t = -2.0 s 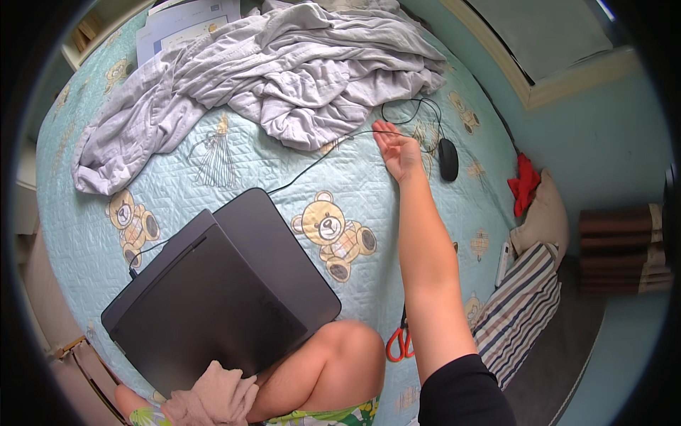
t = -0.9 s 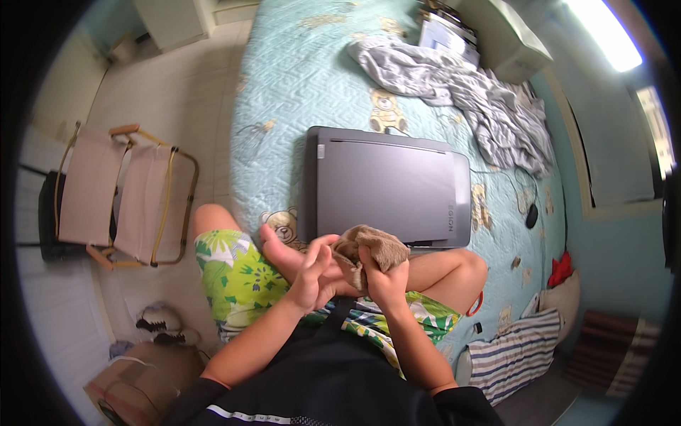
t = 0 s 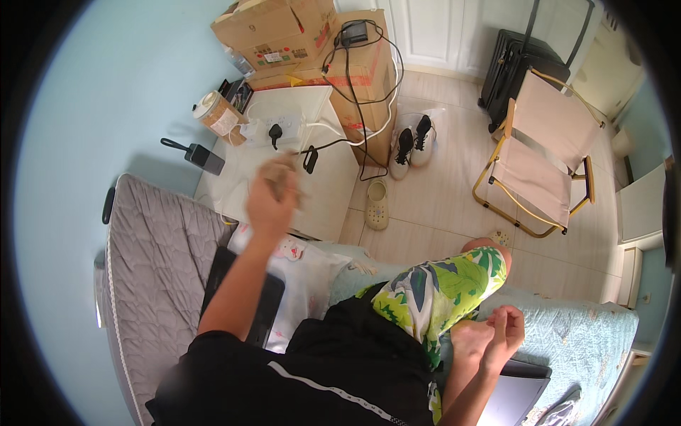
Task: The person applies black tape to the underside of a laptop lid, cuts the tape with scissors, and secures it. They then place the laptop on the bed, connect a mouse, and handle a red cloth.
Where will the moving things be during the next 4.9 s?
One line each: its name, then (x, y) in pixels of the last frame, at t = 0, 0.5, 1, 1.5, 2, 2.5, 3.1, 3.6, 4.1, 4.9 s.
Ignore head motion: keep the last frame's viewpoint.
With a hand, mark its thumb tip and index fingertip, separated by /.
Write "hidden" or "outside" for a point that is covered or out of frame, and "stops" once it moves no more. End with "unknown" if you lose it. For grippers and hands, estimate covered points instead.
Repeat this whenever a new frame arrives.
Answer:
beige cleaning cloth: (279, 179) (246, 168) stops
left hand: (293, 179)/(282, 164) (461, 340)/(448, 337) (508, 368)/(508, 357) (489, 335)/(468, 328) (481, 321)/(467, 320) (471, 303)/(456, 302) (466, 291)/(455, 290) (477, 307)/(460, 303) (481, 304)/(465, 303) (474, 307)/(456, 305)
right hand: (502, 311)/(502, 308) (496, 394)/(488, 394) outside (456, 359)/(437, 367) (453, 370)/(447, 367) (450, 365)/(445, 362) (451, 349)/(442, 351) (453, 353)/(447, 355) (456, 355)/(451, 358) (460, 356)/(454, 360)

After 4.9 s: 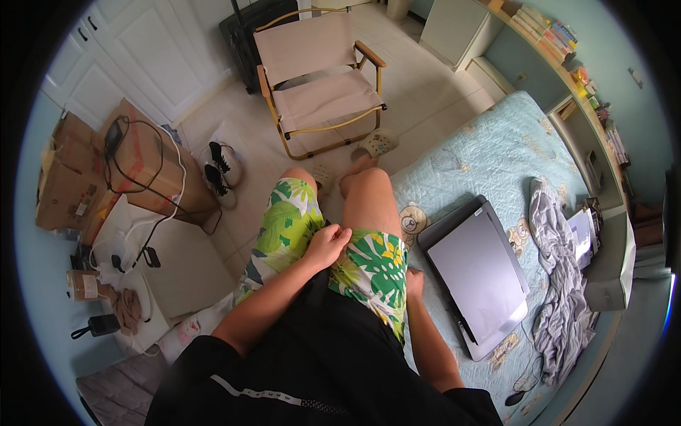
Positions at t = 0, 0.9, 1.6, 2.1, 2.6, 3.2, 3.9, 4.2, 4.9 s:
dark gray laptop: (478, 275) (478, 275) (478, 275) (478, 275) (478, 275) (475, 273) (489, 232) (476, 180) (464, 168)
left hand: (351, 230)/(339, 243) (346, 176)/(337, 187) (316, 153)/(310, 158) (301, 90)/(290, 89) (378, 118)/(369, 118) (459, 228)/(445, 227) (478, 184)/(462, 185) (517, 173)/(507, 162) (523, 210)/(529, 184)
right hand: (402, 267)/(403, 273) (383, 199)/(386, 216) (379, 219)/(378, 235) (360, 229)/(352, 245) (367, 279)/(354, 285) (485, 330)/(469, 343) (488, 305)/(456, 307) (416, 192)/(405, 180) (398, 123)/(394, 113)

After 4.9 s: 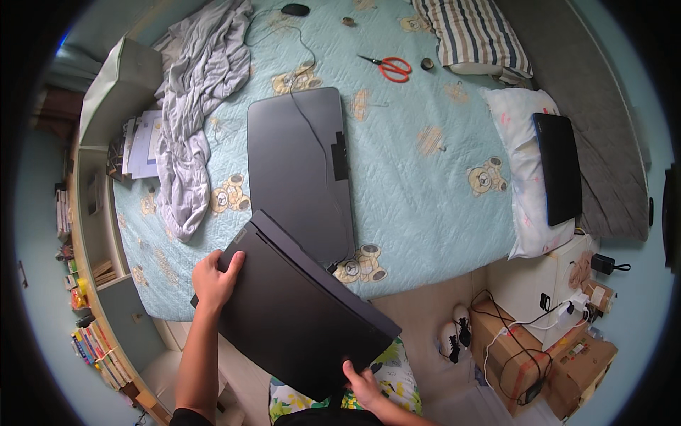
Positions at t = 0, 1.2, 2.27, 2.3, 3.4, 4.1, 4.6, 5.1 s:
dark gray laptop: (293, 311) (270, 175) (301, 182) (300, 182) (304, 177) (297, 173) (325, 238) (327, 234)
large dark mouse pad: (300, 176) (300, 176) (300, 176) (300, 176) (300, 176) (301, 178) (327, 238) (329, 235)
left hand: (242, 253)/(220, 271) (238, 84)/(211, 97) (300, 113)/(279, 116) (299, 113)/(279, 116) (290, 116)/(272, 99) (271, 169)/(261, 184) (314, 270)/(316, 276) (280, 187)/(278, 202)
right hand: (345, 365)/(339, 370) (278, 298)/(281, 293) (281, 234)/(281, 236) (280, 233)/(281, 236) (298, 233)/(301, 255) (334, 213)/(351, 221) (377, 241)/(397, 222) (412, 203)/(410, 201)

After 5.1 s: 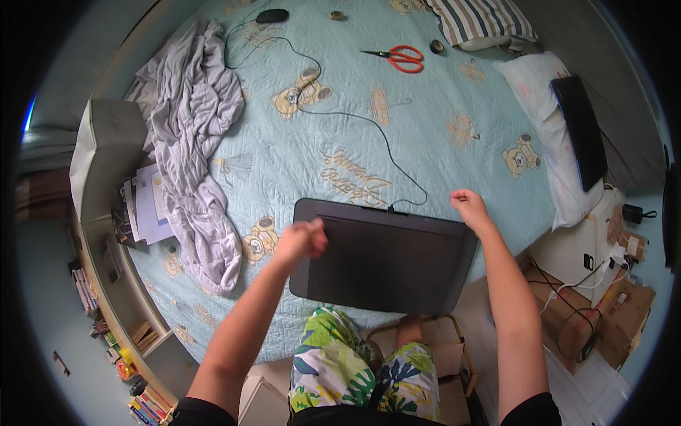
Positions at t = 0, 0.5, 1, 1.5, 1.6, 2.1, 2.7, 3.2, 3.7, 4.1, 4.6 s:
dark gray laptop: (383, 259) (383, 259) (383, 259) (383, 259) (383, 259) (383, 259) (383, 259) (383, 259) (397, 264) (441, 260) (369, 109)
large dark mouse pad: (383, 258) (383, 258) (383, 258) (383, 258) (383, 258) (383, 258) (383, 258) (383, 258) (399, 260) (439, 254) (367, 108)
black wired mouse: (272, 16) (278, 18) (295, 26) (503, 208) (453, 206) (330, 168) (330, 232) (324, 239) (334, 265) (361, 281) (281, 97)
left hand: (319, 220)/(321, 236) (298, 88)/(307, 97) (227, 256)/(255, 277) outside outside (321, 245)/(366, 249) (396, 302)/(403, 305) (301, 227)/(278, 231) (299, 249)/(300, 261) (302, 266)/(303, 280) (226, 130)/(228, 158)
right hand: (454, 199)/(451, 197) (456, 183)/(449, 185) (455, 176)/(447, 179) (394, 315)/(386, 276) (395, 313)/(393, 287) (399, 396)/(411, 378) (517, 246)/(506, 252) (493, 254)/(500, 235) (476, 259)/(472, 260) (533, 224)/(531, 233) (531, 117)/(529, 136)

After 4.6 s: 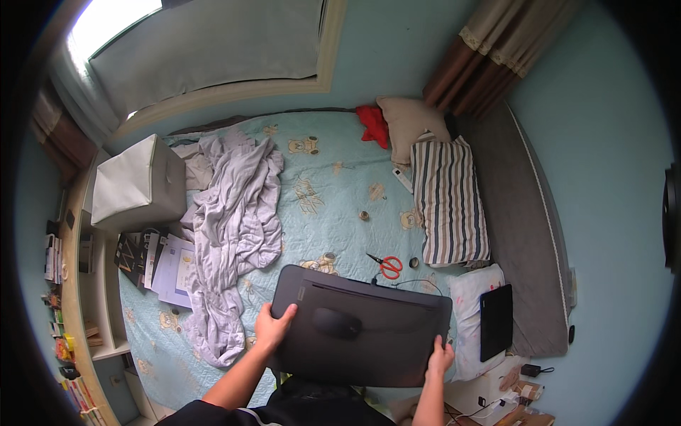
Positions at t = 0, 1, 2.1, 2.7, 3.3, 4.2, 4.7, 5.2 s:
dark gray laptop: (364, 330) (383, 229) (322, 176) (358, 249) stops
large dark mouse pad: (363, 327) (380, 228) (324, 157) (325, 155) (325, 155) hidden hidden hidden
black wired mouse: (336, 323) (356, 221) (301, 130) (299, 128) (299, 128) hidden hidden hidden
red cloth: (372, 125) (372, 125) (372, 125) (405, 114) (358, 239) (411, 406) (394, 400) (384, 405)
left hand: (294, 307)/(278, 309) (312, 231)/(302, 243) (278, 140)/(268, 140) (419, 119)/(416, 118) (370, 248)/(355, 253) (417, 416)/(408, 419) (416, 401)/(399, 401) outside/(395, 425)
right hand: (440, 335)/(437, 341) (439, 209)/(445, 217) (381, 169)/(378, 176) (370, 163)/(372, 180) (369, 155)/(366, 157) (318, 245)/(314, 244) (368, 412)/(365, 413) (343, 388)/(337, 389)

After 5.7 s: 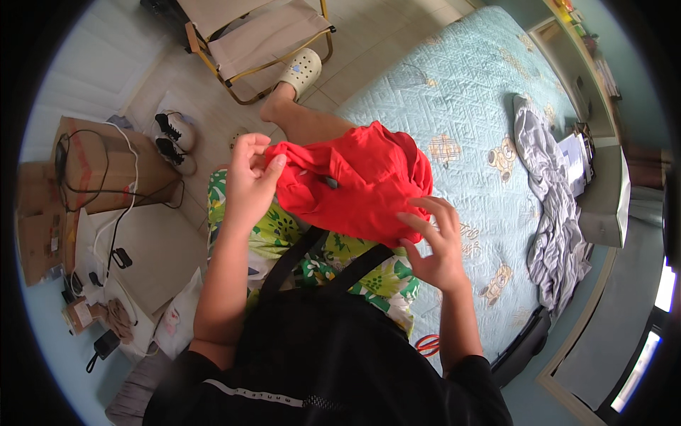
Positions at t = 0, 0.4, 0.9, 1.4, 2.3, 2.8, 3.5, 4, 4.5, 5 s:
red cloth: (356, 181) (368, 178) (376, 194) (375, 185) (367, 174) (358, 179) (249, 197) (305, 180) (249, 197) (249, 194)
left hand: (283, 156)/(268, 143) (352, 197)/(337, 194) (278, 162)/(283, 169) (341, 202)/(364, 190) (268, 197)/(322, 180) (265, 242)/(293, 192) (173, 248)/(222, 186) (272, 256)/(286, 205) (153, 258)/(180, 194) (198, 282)/(184, 208)
right hand: (409, 240)/(408, 213) (409, 191)/(419, 177) (454, 177)/(450, 187) (431, 166)/(448, 145) (437, 166)/(419, 141) (442, 140)/(419, 126) (246, 202)/(255, 208) (334, 92)/(298, 113) (324, 167)/(295, 171) (347, 156)/(327, 159)

